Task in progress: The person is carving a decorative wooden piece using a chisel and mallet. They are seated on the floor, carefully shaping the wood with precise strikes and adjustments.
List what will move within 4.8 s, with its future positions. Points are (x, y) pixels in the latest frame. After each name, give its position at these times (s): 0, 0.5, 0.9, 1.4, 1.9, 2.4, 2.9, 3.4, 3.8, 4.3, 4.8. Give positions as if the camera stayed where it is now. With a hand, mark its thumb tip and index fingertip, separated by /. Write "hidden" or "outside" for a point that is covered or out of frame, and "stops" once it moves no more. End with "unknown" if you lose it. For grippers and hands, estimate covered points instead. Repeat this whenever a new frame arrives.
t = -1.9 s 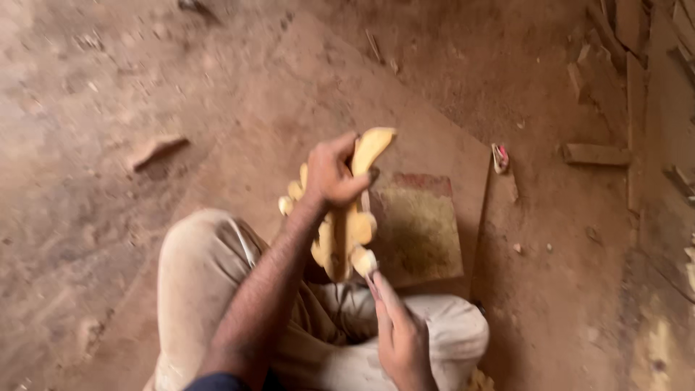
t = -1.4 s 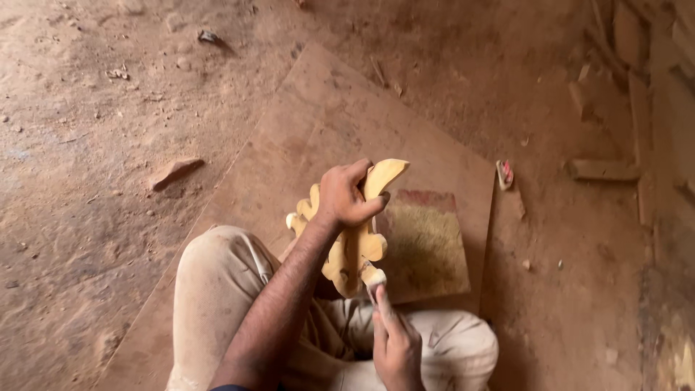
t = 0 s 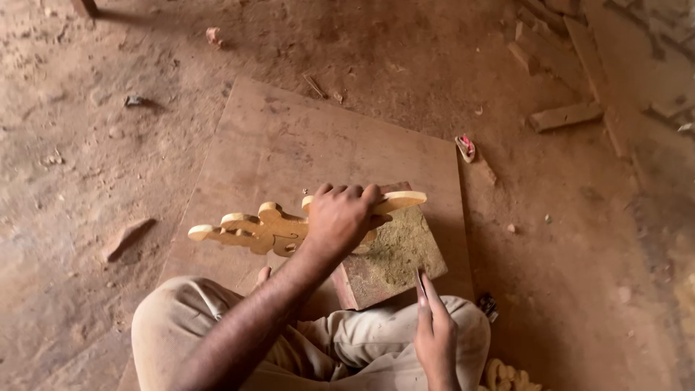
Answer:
carved wooden leaf ornament: (299, 228) (339, 233) (342, 238) (338, 242) (336, 226) (316, 236) (327, 234) (358, 222) (338, 231) (336, 240) (341, 243)
narrow purplish sanding stick: (420, 287) (391, 241) (378, 242) (393, 244) (427, 271) (400, 253) (380, 227) (382, 232) (384, 230) (385, 261) (397, 236)
left hand: (387, 216)/(367, 198) (417, 212)/(395, 198) (419, 220)/(398, 203) (418, 218)/(397, 201) (348, 176)/(323, 168) (267, 195)/(257, 197) (296, 214)/(260, 194) (354, 235)/(361, 187) (358, 216)/(355, 208) (355, 220)/(343, 213) (343, 235)/(332, 230)
right hand: (422, 296)/(425, 273) (393, 252)/(387, 235) (377, 248)/(374, 238) (402, 244)/(395, 234) (415, 270)/(421, 245) (415, 268)/(417, 244) (378, 237)/(377, 222) (387, 231)/(385, 220) (380, 237)/(383, 224) (398, 260)/(402, 243) (389, 253)/(395, 225)

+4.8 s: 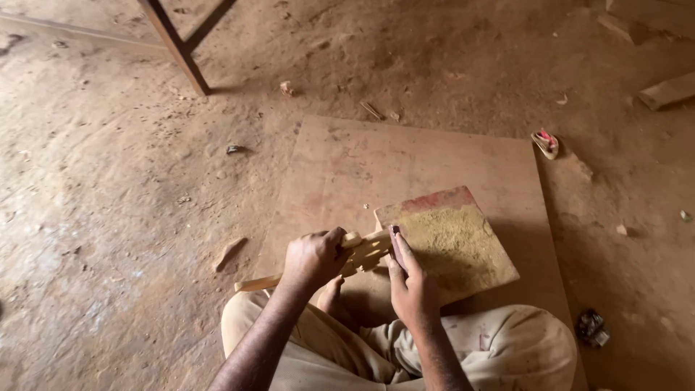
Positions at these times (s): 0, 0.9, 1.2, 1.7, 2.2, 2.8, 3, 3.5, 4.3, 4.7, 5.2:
carved wooden leaf ornament: (345, 256) (333, 265) (334, 271) (335, 273) (335, 269) (377, 249) (382, 236) (391, 247) (354, 252) (319, 252) (322, 248)
narrow purplish sanding stick: (396, 245) (372, 223) (369, 246) (369, 244) (395, 236) (451, 253) (467, 250) (479, 257) (452, 274) (477, 257) (387, 223)
reddish block with yellowish top: (450, 248) (450, 248) (450, 248) (450, 248) (450, 248) (450, 248) (450, 248) (450, 248) (447, 253) (434, 248) (435, 225)
left hand: (346, 249)/(336, 245) (348, 259)/(343, 258) (350, 257)/(344, 256) (351, 259)/(342, 259) (337, 265)/(327, 264) (367, 291)/(377, 272) (389, 288)/(402, 268) (432, 221)/(416, 178) (396, 172)/(371, 170) (335, 203)/(300, 207) (345, 222)/(306, 223)
right hand: (390, 263)/(393, 234) (387, 244)/(371, 221) (382, 242)/(367, 225) (380, 238)/(372, 221) (403, 250)/(401, 228) (463, 269)/(469, 247) (469, 269)/(477, 251) (465, 268)/(475, 257) (450, 273)/(448, 268) (472, 251)/(480, 244) (387, 249)/(390, 225)

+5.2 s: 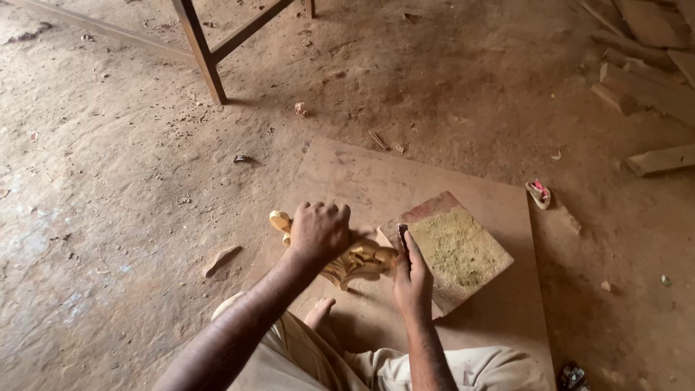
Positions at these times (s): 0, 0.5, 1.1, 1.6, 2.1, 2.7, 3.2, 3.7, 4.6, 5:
carved wooden leaf ornament: (345, 255) (327, 252) (324, 244) (336, 247) (337, 246) (334, 254) (337, 291) (317, 282) (347, 263) (340, 263)
narrow purplish sanding stick: (403, 241) (379, 234) (385, 235) (399, 263) (393, 233) (398, 246) (385, 273) (374, 278) (389, 272) (377, 266)
left hand: (370, 234)/(333, 231) (360, 245)/(355, 237) (368, 243)/(364, 240) (372, 245)/(367, 239) (369, 245)/(362, 240) (373, 243)/(370, 243) (334, 283)/(330, 271) (286, 296)/(282, 286) (394, 220)/(373, 220) (362, 212)/(348, 221)
right hand: (401, 265)/(406, 244) (382, 233)/(383, 220) (390, 250)/(388, 244) (399, 253)/(398, 235) (396, 259)/(402, 239) (402, 262)/(398, 248) (379, 278)/(380, 266) (379, 293)/(379, 275) (387, 265)/(388, 263) (376, 264)/(377, 260)

